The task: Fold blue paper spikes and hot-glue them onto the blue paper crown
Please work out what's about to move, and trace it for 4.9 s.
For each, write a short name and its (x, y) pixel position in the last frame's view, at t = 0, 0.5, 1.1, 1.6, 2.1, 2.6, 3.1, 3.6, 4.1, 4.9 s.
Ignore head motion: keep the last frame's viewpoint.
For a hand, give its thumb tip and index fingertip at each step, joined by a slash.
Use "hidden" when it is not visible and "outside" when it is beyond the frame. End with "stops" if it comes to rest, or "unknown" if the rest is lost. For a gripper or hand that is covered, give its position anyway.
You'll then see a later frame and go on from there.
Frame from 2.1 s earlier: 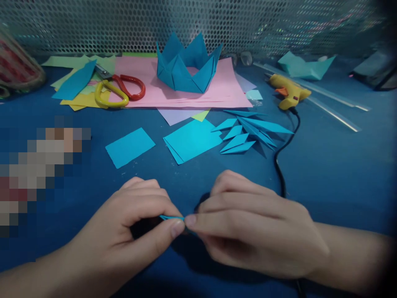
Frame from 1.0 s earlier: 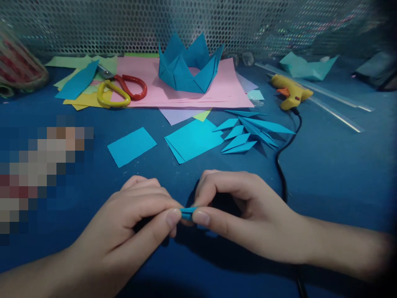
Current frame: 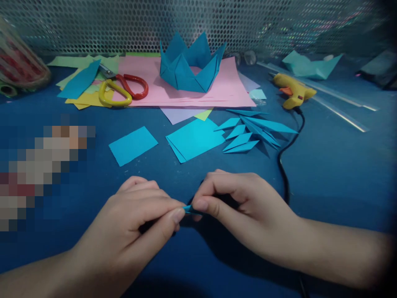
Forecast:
left hand: (181, 206)/(179, 237) (179, 207)/(178, 240) (181, 211)/(185, 220) (178, 200)/(182, 214) (177, 206)/(182, 214) (165, 196)/(161, 217) (172, 210)/(179, 224) (173, 216)/(174, 234) (177, 211)/(174, 234) (176, 205)/(177, 226)
right hand: (188, 199)/(197, 222) (184, 213)/(193, 216) (183, 214)/(185, 220) (186, 207)/(185, 216) (186, 207)/(191, 217) (186, 211)/(195, 227) (186, 217)/(193, 231) (185, 223)/(193, 231) (190, 215)/(196, 223) (194, 218)/(194, 220)

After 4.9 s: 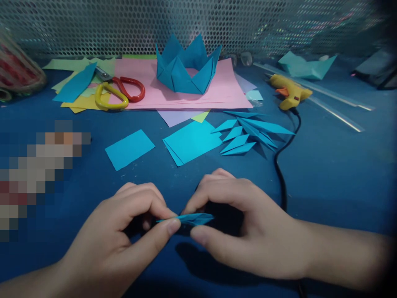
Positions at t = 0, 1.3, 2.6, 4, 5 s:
folded blue paper spike: (187, 219) (183, 230) (215, 192) (238, 150) (238, 150)
blue rectangular paper sheet: (194, 139) (194, 139) (194, 139) (179, 174) (192, 213)
left hand: (171, 212)/(172, 234) (183, 232)/(174, 239) (172, 205)/(169, 233) (159, 192)/(143, 146) (165, 198)/(178, 189)
right hand: (189, 226)/(190, 228) (207, 229)/(188, 233) (216, 183)/(230, 208) (210, 213)/(183, 164) (211, 231)/(216, 218)

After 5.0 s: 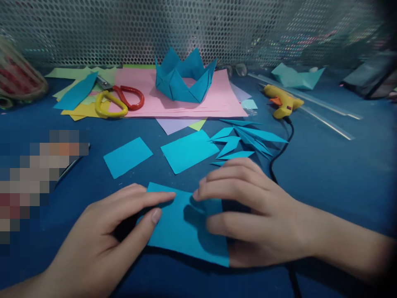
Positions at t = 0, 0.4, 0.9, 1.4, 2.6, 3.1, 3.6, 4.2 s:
blue rectangular paper sheet: (188, 225) (183, 217) (185, 205) (184, 205) (184, 204) (184, 205) (189, 207) (187, 220)
left hand: (162, 209)/(175, 200) (174, 239)/(176, 211) (151, 213)/(171, 205) (144, 251)/(171, 219) unknown
right hand: (207, 244)/(212, 230) (208, 221)/(219, 229) (203, 198)/(187, 194) (203, 198)/(189, 195) (204, 196)/(186, 203) (198, 220)/(197, 227) (235, 204)/(240, 226) (215, 210)/(201, 213)

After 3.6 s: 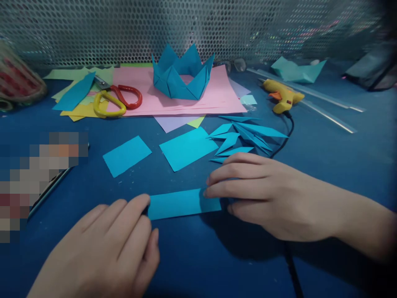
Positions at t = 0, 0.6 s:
blue rectangular paper sheet: (184, 203) (182, 214)
left hand: (148, 230)/(152, 232) (147, 244)/(169, 226)
right hand: (230, 199)/(236, 220) (210, 205)/(197, 209)

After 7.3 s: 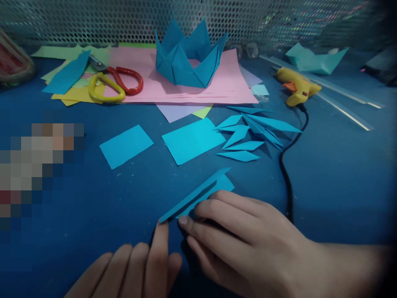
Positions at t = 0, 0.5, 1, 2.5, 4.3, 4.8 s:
blue rectangular paper sheet: (198, 198) (196, 201) (206, 238) (207, 251) (211, 251) (210, 250)
right hand: (190, 231)/(186, 235) (200, 202)/(186, 193) (207, 204)/(183, 192) (216, 227)/(192, 223) (200, 212)/(193, 209) (207, 213)/(183, 201)

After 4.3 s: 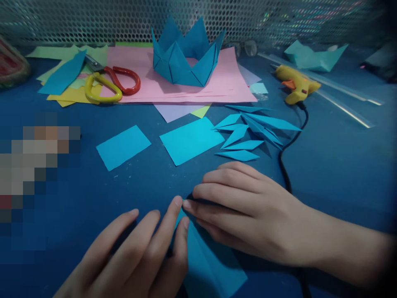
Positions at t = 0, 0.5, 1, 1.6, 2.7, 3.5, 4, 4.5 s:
blue rectangular paper sheet: (209, 256) (208, 255) (208, 251) (210, 242) (220, 218) (219, 220) (224, 219) (222, 218)
right hand: (197, 215)/(191, 212) (205, 216)/(180, 204) (209, 212)/(212, 227) (194, 198)/(197, 205) (208, 203)/(194, 204) (188, 200)/(191, 196) (189, 192)/(195, 198) (190, 191)/(194, 197)

